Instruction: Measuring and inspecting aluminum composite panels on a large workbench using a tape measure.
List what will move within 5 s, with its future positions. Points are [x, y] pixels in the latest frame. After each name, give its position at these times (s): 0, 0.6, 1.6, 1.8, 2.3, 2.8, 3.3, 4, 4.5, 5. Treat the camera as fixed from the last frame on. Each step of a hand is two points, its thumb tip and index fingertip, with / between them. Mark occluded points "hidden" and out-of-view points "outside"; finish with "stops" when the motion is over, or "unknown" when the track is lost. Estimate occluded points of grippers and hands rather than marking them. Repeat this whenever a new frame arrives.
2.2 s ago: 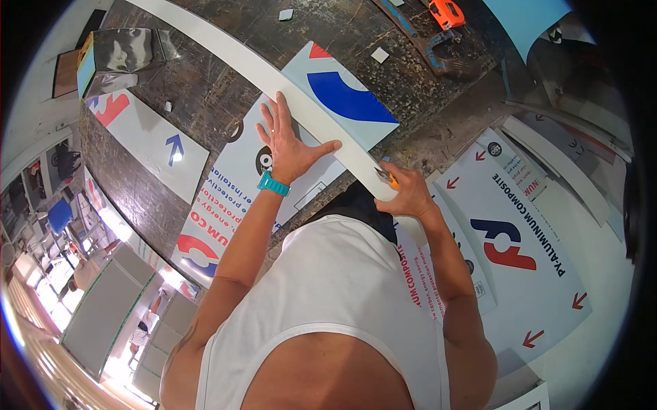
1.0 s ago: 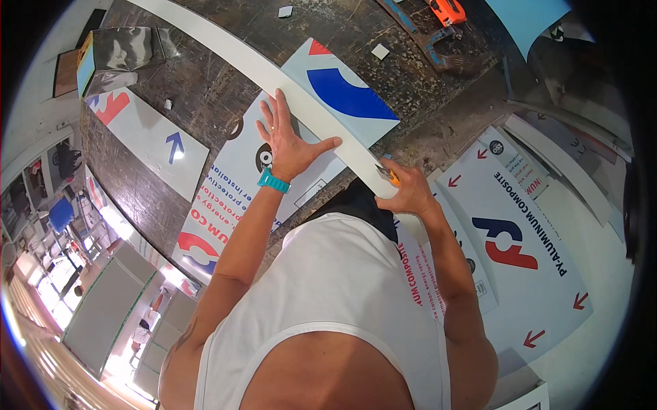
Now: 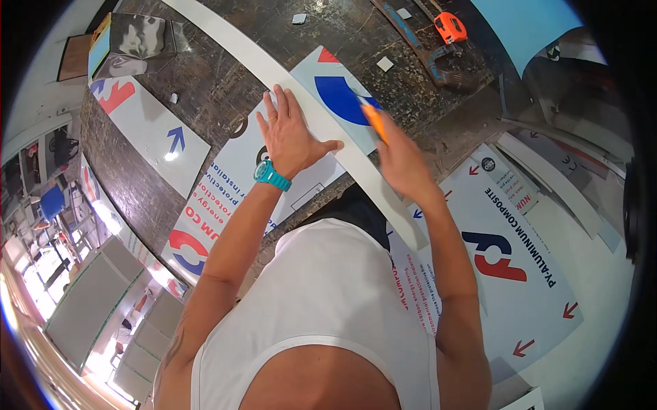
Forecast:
orange utility knife: [376, 122] [313, 90] [389, 170] [338, 104] [302, 83] [382, 170] [314, 85] [367, 154] [382, 165] [423, 94]
long white straightedge bar: [270, 72] [269, 73] [266, 75] [270, 73] [268, 73] [270, 76] [272, 75] [268, 77] [253, 81] [307, 52]
left hand: [337, 144]/[287, 92] [334, 142]/[288, 91] [334, 139]/[286, 91] [338, 140]/[289, 89] [333, 139]/[288, 89] [335, 140]/[286, 90] [339, 140]/[289, 90] [338, 141]/[290, 91] [337, 136]/[281, 95] [254, 221]/[226, 217]
right hand: [380, 146]/[381, 116] [328, 116]/[311, 83] [406, 197]/[390, 166] [359, 137]/[343, 102] [323, 110]/[305, 80] [399, 193]/[385, 165] [334, 108]/[317, 81] [388, 181]/[370, 152] [372, 190]/[387, 152] [411, 123]/[428, 91]

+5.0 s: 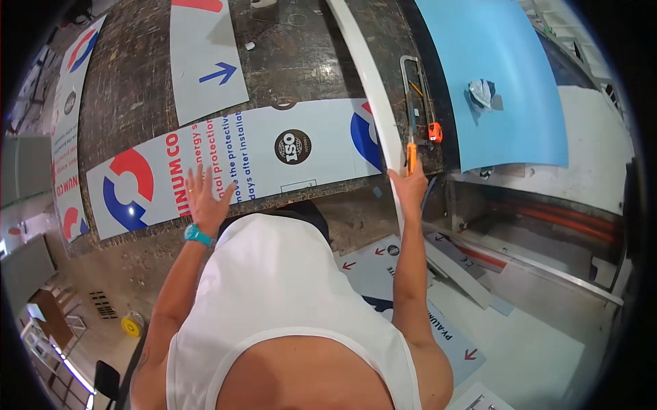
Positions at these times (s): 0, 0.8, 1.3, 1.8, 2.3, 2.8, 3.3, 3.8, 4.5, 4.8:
orange utility knife: [412, 157] [391, 98] [380, 111] stops
long white straightedge bar: [378, 97] [386, 62] stops
printed aluminum composite panel: [231, 159] [231, 159] [224, 157] [234, 158] [237, 160] [242, 166] [248, 159] [233, 158] [224, 168] [227, 172]
small panel offcut with blue arc: [363, 137] [363, 137] [360, 133] [375, 134] [389, 139] [381, 135] [367, 131] [349, 126] [394, 36] [394, 36]
left hand: [232, 186]/[211, 166] [266, 200]/[248, 192] [306, 195]/[306, 197] [340, 175]/[348, 178] [354, 181]/[360, 179] [369, 188]/[375, 184] [378, 189]/[362, 188] [364, 192]/[350, 153] [292, 200]/[267, 194] [267, 217]/[248, 218]
right hand: [392, 172]/[410, 159] [389, 110]/[398, 104] [363, 145]/[371, 144] [376, 151]/[368, 142] [394, 178]/[378, 157] [393, 182]/[375, 156] [371, 161]/[368, 153] [362, 161]/[366, 149] [378, 83]/[385, 73] [342, 152]/[343, 142]

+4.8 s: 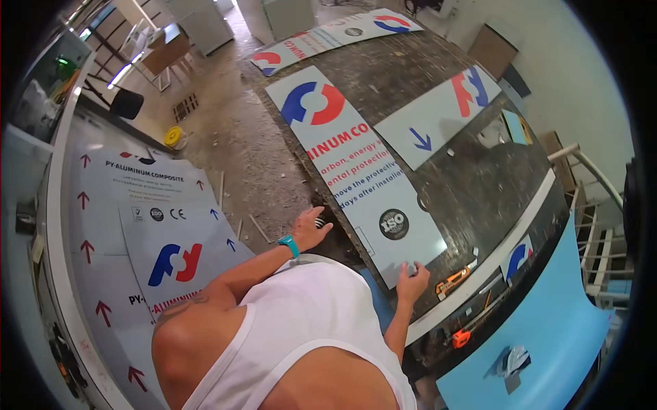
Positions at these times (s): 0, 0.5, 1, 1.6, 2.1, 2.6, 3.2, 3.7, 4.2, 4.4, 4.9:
printed aluminum composite panel: [353, 175] [356, 168] [352, 165] [356, 159] [374, 151] [387, 90] [396, 68] [377, 73] [392, 60] [404, 56] [382, 65]
left hand: [326, 223]/[320, 207] [314, 186]/[309, 183] [323, 158]/[317, 160] [324, 155]/[326, 160] [344, 128]/[350, 130] [325, 94]/[331, 86] [271, 66]/[270, 67] [270, 65]/[267, 64] [284, 66]/[272, 53] stops
right hand: [405, 266]/[414, 263] [409, 261]/[422, 260] [417, 256]/[428, 272] [446, 277]/[430, 289] [420, 294]/[409, 295] [358, 183]/[362, 184] [344, 105]/[348, 108] [316, 140]/[319, 142] [334, 93]/[335, 97] [346, 78]/[346, 82] [319, 104]/[319, 109]

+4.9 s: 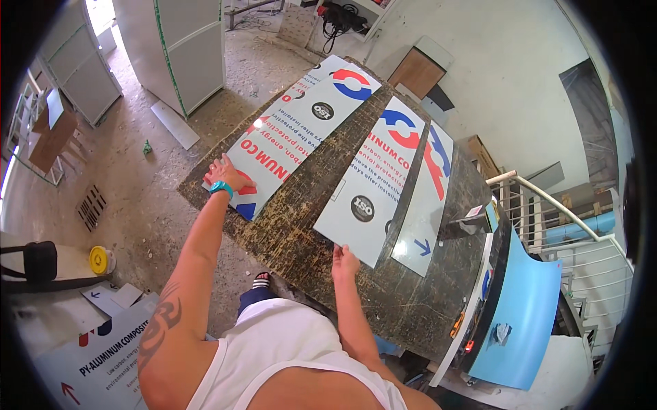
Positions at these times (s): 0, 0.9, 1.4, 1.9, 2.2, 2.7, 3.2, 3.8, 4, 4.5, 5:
printed aluminum composite panel: [378, 170] [388, 159] stops
long printed aluminum composite panel: [306, 126] [309, 131] [333, 147] [371, 226] [397, 281] [394, 287] [368, 254] [380, 289] [383, 291] [373, 288] [374, 286]
left hand: [254, 184]/[222, 154] [255, 186]/[229, 167] [292, 224]/[279, 223] [346, 278]/[340, 281] [353, 276]/[345, 277] [343, 304]/[327, 301] [310, 286]/[290, 284] [284, 258]/[264, 255] [273, 245]/[251, 239] [259, 231]/[236, 226] [247, 215]/[225, 216]
right hand: [332, 244]/[329, 246] [310, 204]/[306, 206] [345, 250]/[340, 248] [406, 329]/[399, 326] [445, 345]/[437, 343] [474, 343]/[467, 343] [459, 311]/[452, 312] [447, 326]/[442, 322] [448, 324]/[444, 320] [434, 330]/[440, 334] [429, 333]/[433, 338]

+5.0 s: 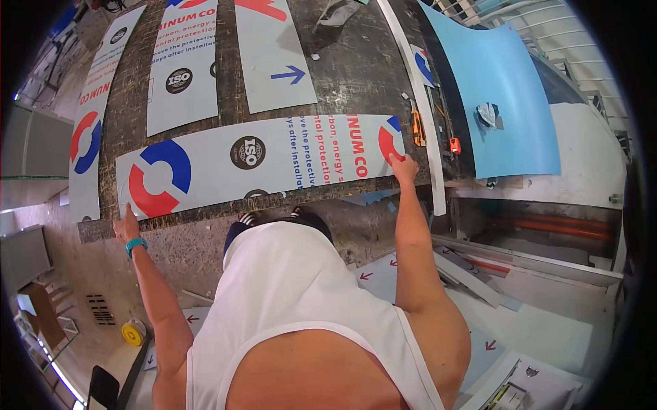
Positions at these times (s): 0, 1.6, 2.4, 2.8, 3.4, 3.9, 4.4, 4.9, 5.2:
orange tape measure: [455, 146] [472, 130] [365, 175] [377, 182] [302, 179] [275, 184] [413, 161] stops
left hand: [127, 204]/[122, 221] [297, 184]/[293, 186] [362, 181]/[357, 183] [305, 188]/[297, 189] [136, 209]/[133, 214] [122, 220]/[120, 223] [120, 215]/[118, 221] stops
right hand: [390, 156]/[402, 158] [471, 129]/[469, 130] [370, 182]/[363, 169] [378, 185]/[366, 173] [300, 186]/[297, 179] [271, 191]/[273, 187] [410, 165]/[416, 159] [417, 163]/[419, 158] [410, 164]/[412, 158]

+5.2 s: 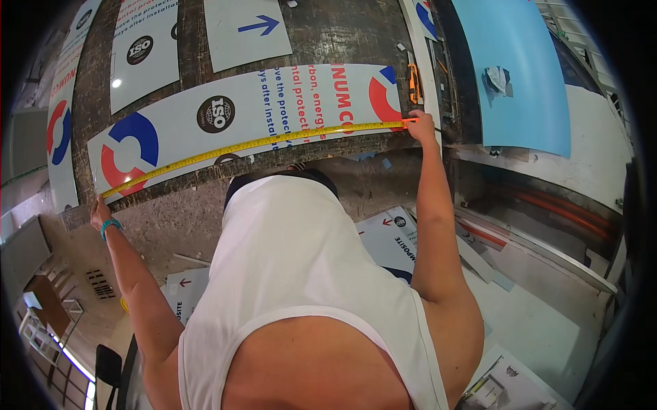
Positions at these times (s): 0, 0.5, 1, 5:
left hand: [96, 197]/[96, 202] [97, 195]/[97, 201] [110, 190]/[104, 199] unknown
right hand: [405, 123]/[408, 116] [406, 115]/[419, 111] [406, 82]/[413, 85] unknown

